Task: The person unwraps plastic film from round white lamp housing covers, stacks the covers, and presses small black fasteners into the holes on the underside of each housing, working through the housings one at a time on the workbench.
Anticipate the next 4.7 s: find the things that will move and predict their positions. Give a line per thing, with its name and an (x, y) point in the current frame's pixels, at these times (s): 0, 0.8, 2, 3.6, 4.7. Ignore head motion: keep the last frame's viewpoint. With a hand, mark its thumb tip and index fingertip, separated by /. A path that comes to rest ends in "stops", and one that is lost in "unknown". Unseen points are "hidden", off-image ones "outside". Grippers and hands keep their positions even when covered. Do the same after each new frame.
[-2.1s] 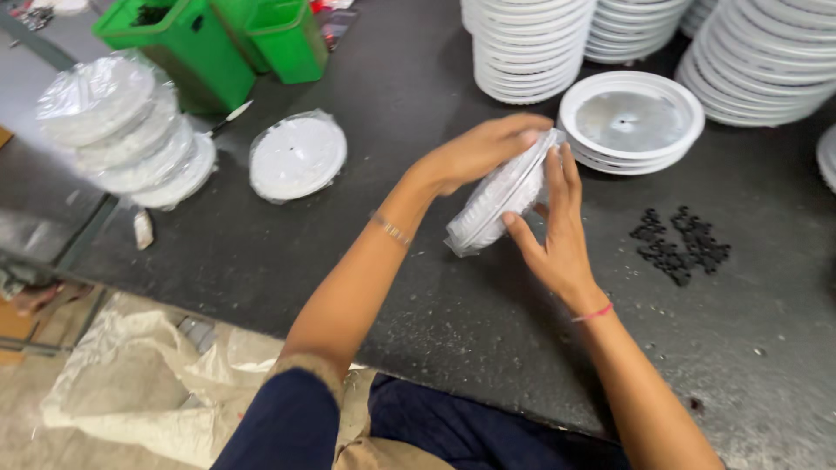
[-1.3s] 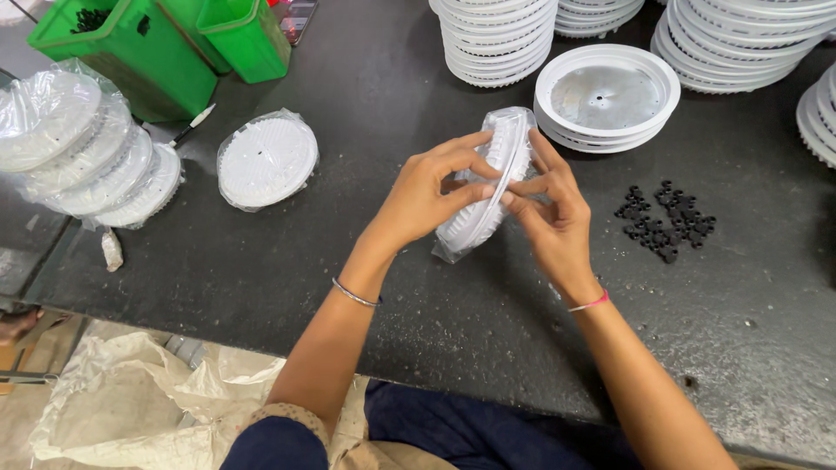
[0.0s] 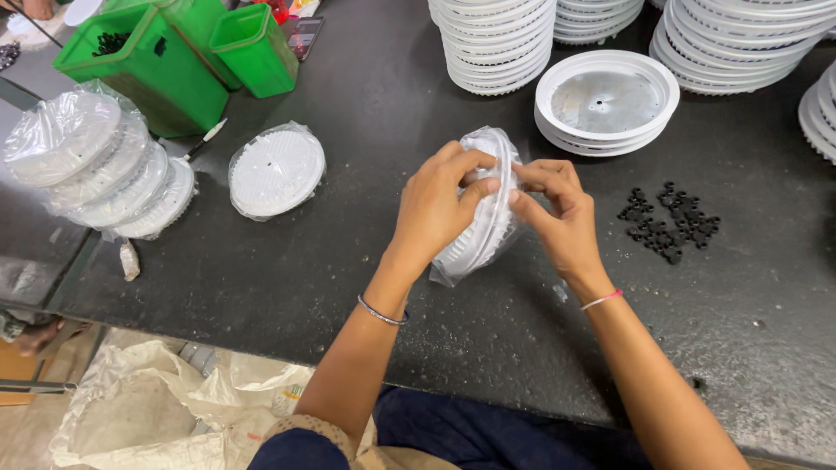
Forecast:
round white lamp housing: (473, 206) (429, 187) (465, 214) (543, 215) (567, 225)
clear plastic film wrap: (479, 206) (449, 188) (514, 229) (337, 221) hidden
left hand: (498, 182)/(492, 164) (405, 143)/(399, 142) (400, 184)/(395, 188) (336, 253)/(310, 202) (309, 328)/(294, 324)
right hand: (511, 199)/(512, 172) (520, 197)/(524, 186) (528, 206)/(534, 204) (602, 188)/(594, 183) (610, 194)/(605, 195)

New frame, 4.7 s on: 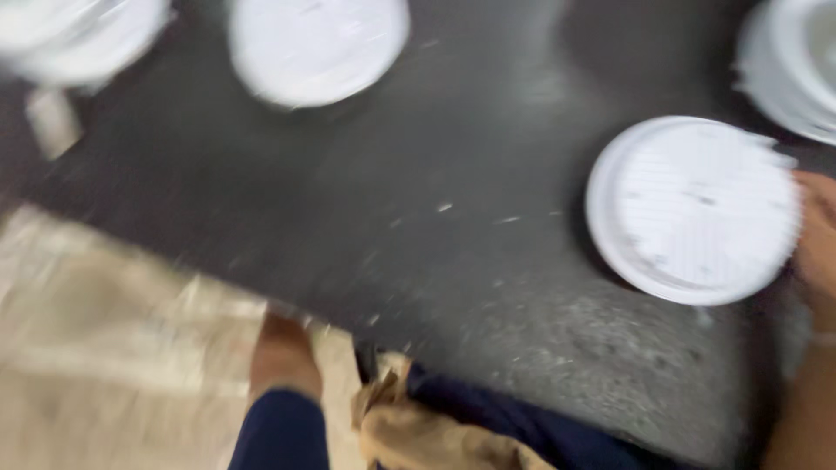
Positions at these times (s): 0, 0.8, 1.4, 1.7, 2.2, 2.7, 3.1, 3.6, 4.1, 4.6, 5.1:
round white lamp housing: (696, 209) (657, 205) (635, 192) (657, 201) (682, 208) (654, 214) (660, 215) (669, 216) stops
small black fastener: hidden hidden hidden hidden hidden hidden hidden outside (705, 212) stops
right hand: (791, 192)/(772, 187) (778, 183)/(751, 177) (756, 173)/(731, 168) (777, 184)/(752, 181) (806, 200)/(806, 187) outside outside outside (711, 225)/(712, 196) (712, 228)/(712, 200) (733, 213)/(738, 187)

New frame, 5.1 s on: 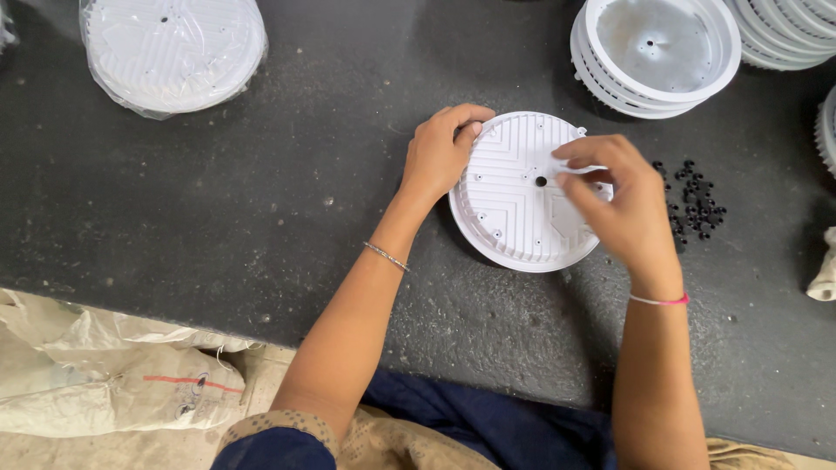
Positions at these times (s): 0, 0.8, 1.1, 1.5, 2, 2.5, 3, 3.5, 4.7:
round white lamp housing: (528, 191) (532, 190) (532, 191) (530, 193) (469, 139) (491, 139) (510, 154) (512, 154) (553, 106)
small black fastener: (541, 181) (540, 182) (540, 182) (506, 156) (470, 129) (491, 128) (511, 144) (513, 145) (560, 102)
left hand: (476, 125)/(487, 113) (477, 126)/(488, 115) (477, 125)/(488, 116) (478, 127)/(486, 114) (396, 92)/(401, 77) (414, 90)/(419, 84) (448, 90)/(437, 88) (449, 97)/(437, 119) (465, 74)/(475, 50)
right hand: (561, 179)/(560, 157) (541, 191)/(537, 95) (547, 193)/(535, 101) (541, 194)/(527, 106) (578, 137)/(585, 116) (587, 139)/(569, 136) (593, 138)/(571, 140) (595, 154)/(572, 172) (647, 115)/(617, 106)

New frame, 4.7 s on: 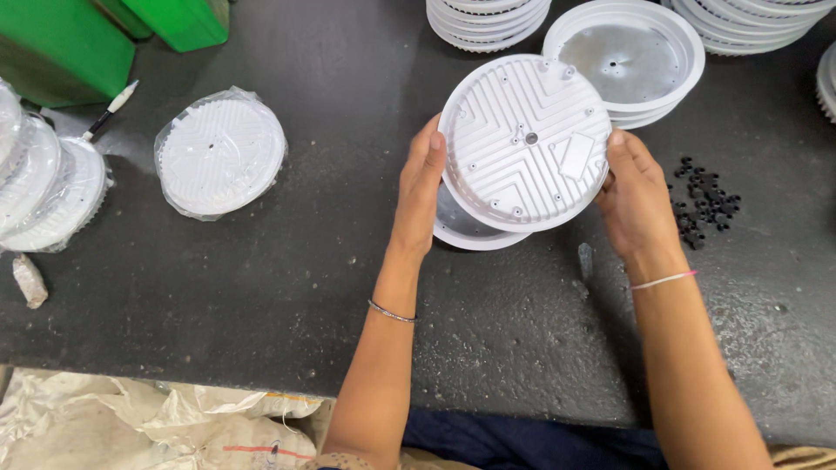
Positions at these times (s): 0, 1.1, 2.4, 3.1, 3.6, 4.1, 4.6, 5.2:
round white lamp housing: (525, 142) (549, 129) (514, 176) stops
small black fastener: (530, 137) (548, 143) (509, 179) stops
left hand: (434, 138)/(447, 113) (454, 149)/(460, 109) (390, 138)/(456, 111) (392, 137)/(456, 111) (389, 135)/(456, 110) (370, 140)/(443, 101) (377, 136)/(451, 100) (381, 136)/(453, 102)
right hand: (617, 130)/(590, 127) (678, 121)/(629, 96) (660, 130)/(573, 112) (655, 130)/(570, 110) (667, 130)/(570, 109) (670, 130)/(561, 111) (668, 130)/(569, 106) (662, 132)/(567, 110)

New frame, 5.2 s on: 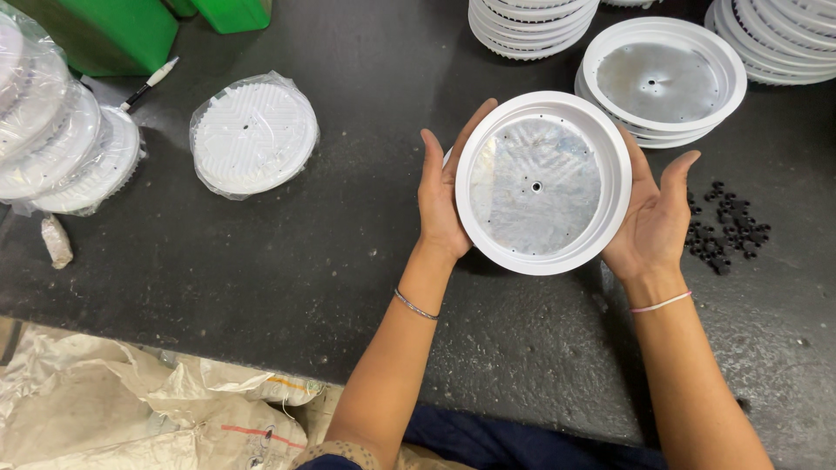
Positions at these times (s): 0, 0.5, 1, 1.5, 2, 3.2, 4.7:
round white lamp housing: (542, 183) (543, 183) (541, 184) (541, 184) (544, 182) (653, 52) (665, 67)
small black fastener: (537, 187) (537, 187) (534, 186) (535, 187) (535, 187) (647, 58) (657, 73)
left hand: (420, 131)/(493, 104) (417, 133)/(492, 106) (415, 132)/(490, 105) (417, 132)/(491, 106) (466, 139)/(496, 108) (389, 128)/(420, 87) (387, 127)/(431, 89)
right hand: (704, 152)/(606, 123) (702, 152)/(605, 125) (700, 152)/(603, 125) (700, 153)/(604, 124) (719, 156)/(617, 119) (642, 125)/(615, 90) (636, 118)/(627, 96)

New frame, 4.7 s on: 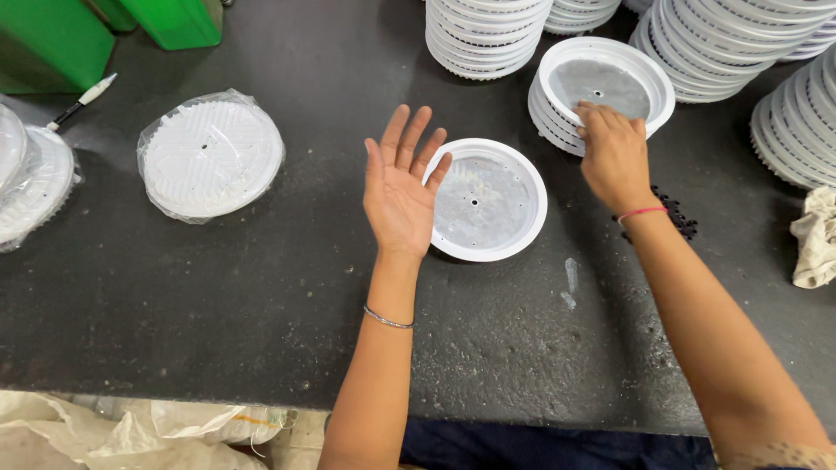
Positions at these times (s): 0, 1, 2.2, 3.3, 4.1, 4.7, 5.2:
round white lamp housing: (478, 200) (478, 200) (491, 180) (497, 178) stops
left hand: (366, 143)/(405, 107) (368, 155)/(389, 148) (365, 145)/(399, 125) (368, 142)/(403, 121) (373, 144)/(405, 119) (374, 143)/(406, 120) (389, 143)/(415, 116)
right hand: (585, 131)/(576, 113) (586, 181)/(582, 166) (561, 199)/(546, 186) stops

